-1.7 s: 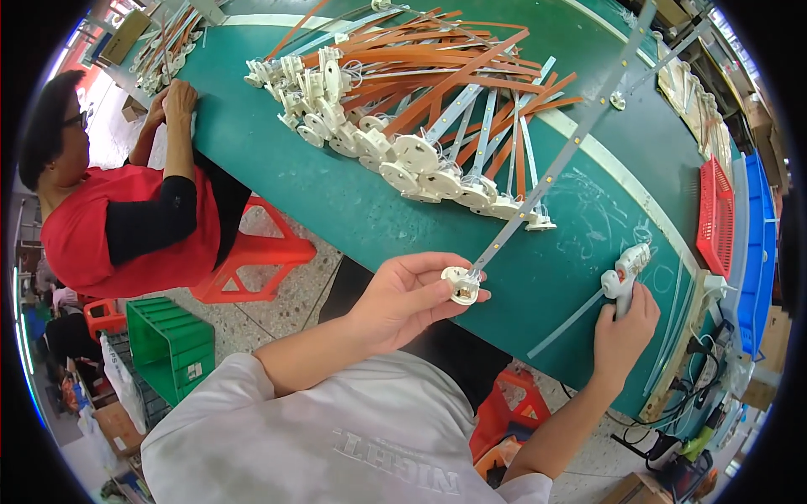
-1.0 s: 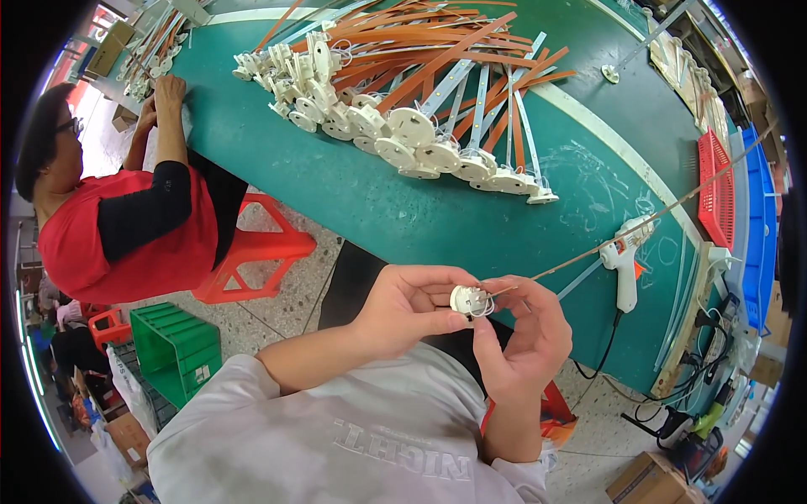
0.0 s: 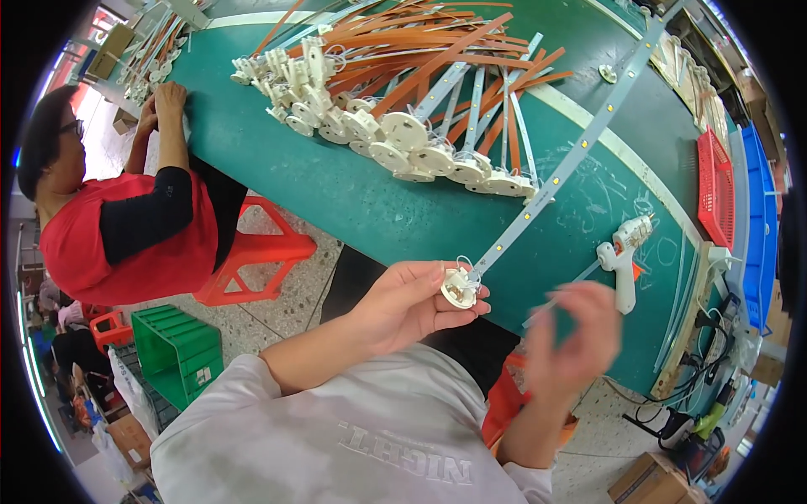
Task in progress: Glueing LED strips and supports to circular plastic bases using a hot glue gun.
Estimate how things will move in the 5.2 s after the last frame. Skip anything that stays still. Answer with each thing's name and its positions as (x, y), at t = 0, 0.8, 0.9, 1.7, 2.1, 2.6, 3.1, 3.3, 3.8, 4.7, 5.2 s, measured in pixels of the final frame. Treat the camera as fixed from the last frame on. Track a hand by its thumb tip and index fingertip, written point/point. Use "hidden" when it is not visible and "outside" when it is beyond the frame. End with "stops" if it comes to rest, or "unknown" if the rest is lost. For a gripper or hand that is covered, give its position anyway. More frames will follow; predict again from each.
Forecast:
LED strip with round white base: (556, 181) (567, 208) (572, 219) (606, 212) (598, 201) (578, 230) (569, 261) (565, 221) (607, 253) (587, 318) (587, 324)
white hot glue gun: (625, 247) (625, 247) (625, 247) (626, 246) (650, 275) (561, 368) (530, 360) (565, 366) (609, 274) (594, 270) (594, 270)
left hand: (434, 266)/(472, 270) (434, 275)/(460, 261) (430, 275)/(455, 256) (448, 298)/(463, 255) (467, 279)/(477, 229) (452, 300)/(454, 236) (447, 318)/(451, 250) (446, 304)/(449, 238) (477, 312)/(490, 250) (473, 363)/(487, 297) (475, 366)/(489, 297)
right hand: (548, 305)/(572, 283) (540, 320)/(567, 305) (560, 315)/(591, 292) (619, 287)/(635, 268) (630, 313)/(646, 284) (519, 411)/(527, 383) (497, 402)/(498, 376) (526, 393)/(539, 372) (602, 304)/(622, 277) (536, 320)/(539, 336) (529, 323)/(536, 328)

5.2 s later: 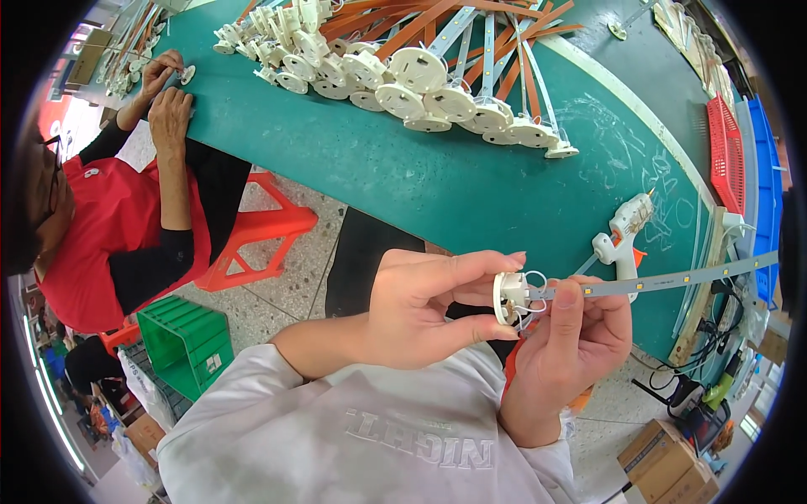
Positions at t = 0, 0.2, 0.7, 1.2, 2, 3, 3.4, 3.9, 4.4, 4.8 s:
LED strip with round white base: (637, 285) (644, 255) (641, 217) (630, 188) (596, 179) (585, 171) (541, 158) (510, 167) stops
white hot glue gun: (625, 229) (625, 229) (619, 250) (625, 239) (616, 234) stops
LED strip with round white base: (161, 78) (161, 78) (161, 78) (161, 78) (161, 78) (161, 78) (161, 78) (161, 78) (155, 31) (165, 34)
left hand: (505, 336)/(519, 257) (509, 315)/(521, 243) (502, 241)/(513, 180) (510, 217)/(516, 168) (517, 211)/(521, 164) (515, 210)/(512, 161) (517, 209)/(508, 184) (378, 176)/(354, 170) (241, 102)/(214, 104) (239, 94)/(206, 96)
right hand: (565, 285)/(572, 290) (566, 262)/(572, 256) (616, 285)/(643, 243) (622, 278)/(644, 234) (624, 277)/(643, 235) (650, 219)/(644, 197) (619, 121)/(627, 112) (213, 42)/(222, 20) (216, 40)/(228, 35) (207, 51)/(213, 48)

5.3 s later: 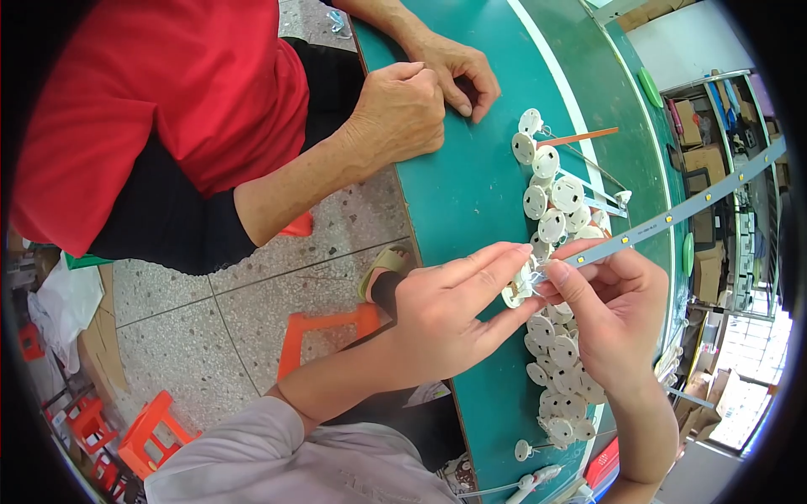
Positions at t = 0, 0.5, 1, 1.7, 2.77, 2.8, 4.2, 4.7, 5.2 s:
LED strip with round white base: (649, 228) (651, 261) (644, 296) (639, 301) (644, 313) (647, 315) (699, 252) (667, 221) (666, 236)
left hand: (524, 301)/(525, 247) (525, 318)/(536, 270) (533, 317)/(532, 268) (529, 325)/(532, 269) (524, 342)/(530, 266) (527, 343)/(532, 264) (548, 287)/(544, 222) (518, 245)/(513, 189) (493, 254)/(508, 226)
right hand: (556, 267)/(554, 255) (559, 293)/(562, 280) (569, 298)/(574, 283) (558, 299)/(561, 283) (554, 310)/(558, 296) (559, 310)/(562, 295) (566, 264)/(574, 240) (638, 191)/(637, 188) (616, 194)/(617, 192)

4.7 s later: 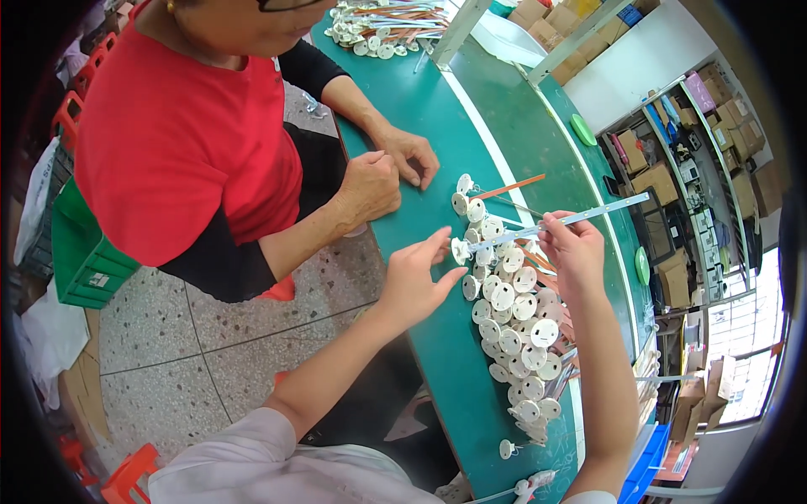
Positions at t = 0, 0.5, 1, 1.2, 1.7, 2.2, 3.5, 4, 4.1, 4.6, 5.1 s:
LED strip with round white base: (523, 447) (523, 447) (523, 447) (523, 447) (523, 447) (523, 447) (523, 447) (579, 462) (579, 461) (565, 476) (559, 484)
white hot glue gun: (531, 485) (531, 485) (531, 485) (531, 485) (531, 485) (531, 485) (531, 485) outside outside outside outside
LED strip with round white base: (555, 223) (547, 227) (544, 226) (544, 226) (525, 212) (524, 211) (498, 199) stops
left hand: (460, 272)/(451, 233) (444, 283)/(453, 261) (444, 285)/(458, 258) (444, 285)/(458, 259) (444, 282)/(455, 257) (442, 279)/(450, 256) (492, 448)/(511, 427) (493, 474)/(509, 455) (495, 478)/(510, 457) (482, 488)/(504, 453) (481, 495)/(502, 462)
right hand: (545, 214)/(547, 213) (531, 222)/(533, 221) (528, 223)/(529, 221) (527, 222)/(527, 221) (535, 238)/(542, 225) (606, 447)/(614, 439) outside/(549, 491) outside outside outside outside

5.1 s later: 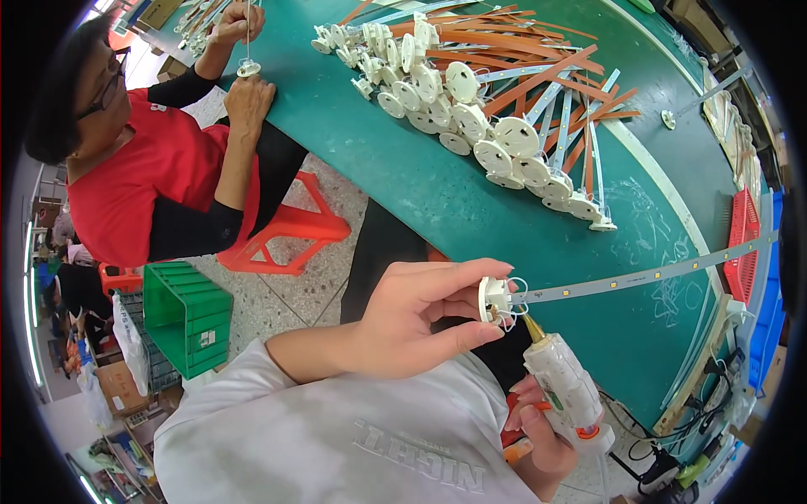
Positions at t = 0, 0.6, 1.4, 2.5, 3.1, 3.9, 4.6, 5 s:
LED strip with round white base: (624, 281) (617, 284) (614, 287) hidden (615, 286) (621, 278) (623, 299) (615, 323)
white hot glue gun: (565, 384) (558, 377) (559, 378) (558, 380) (558, 379) (555, 380) (555, 389) (549, 393)
right hand: (518, 417)/(521, 384) (519, 409)/(520, 377) (520, 410)/(523, 372) (520, 415)/(522, 376) (519, 416)/(523, 375) (519, 413)/(523, 374) (517, 423)/(519, 386) (510, 425)/(515, 401)

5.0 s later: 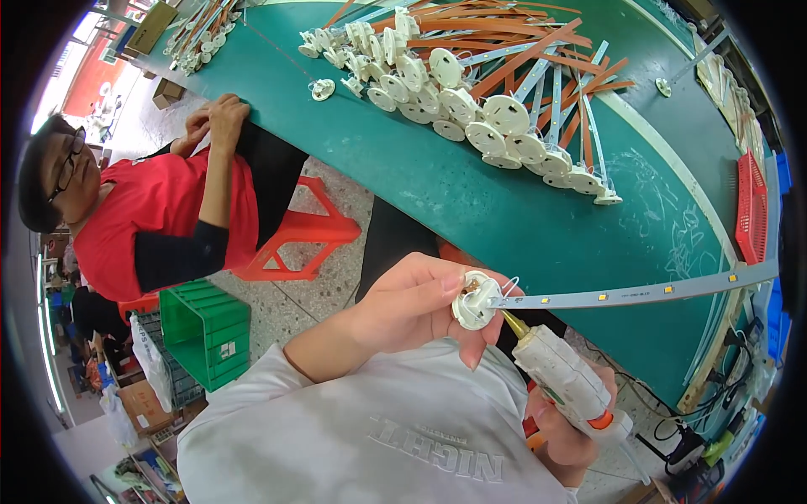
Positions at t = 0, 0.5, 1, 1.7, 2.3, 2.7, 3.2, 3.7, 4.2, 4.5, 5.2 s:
LED strip with round white base: (627, 296) (625, 309) (623, 310) (628, 295) (634, 278) (634, 271) (630, 282) (614, 177) (682, 181) (710, 204) (740, 115)
white hot glue gun: (565, 375) (563, 383) (563, 385) (561, 382) (563, 381) (565, 377) (564, 377) (665, 280) (664, 295) (676, 286) (676, 286)
left hand: (451, 274)/(512, 285) (449, 274)/(510, 293) (448, 267)/(512, 298) (449, 272)/(511, 286) (454, 287)/(514, 278) (453, 277)/(509, 273) (452, 282)/(512, 275) (419, 231)/(459, 219) (556, 241)/(567, 207) (583, 248)/(597, 211) (439, 190)/(429, 192)
right hand: (528, 411)/(531, 386) (524, 411)/(553, 369) (521, 415)/(548, 369) (520, 414)/(553, 360) (521, 413)/(553, 364) (530, 408)/(552, 364) (534, 410)/(550, 366) (654, 295)/(663, 295) (645, 323)/(668, 311) (662, 291)/(682, 266) (710, 112)/(713, 115)

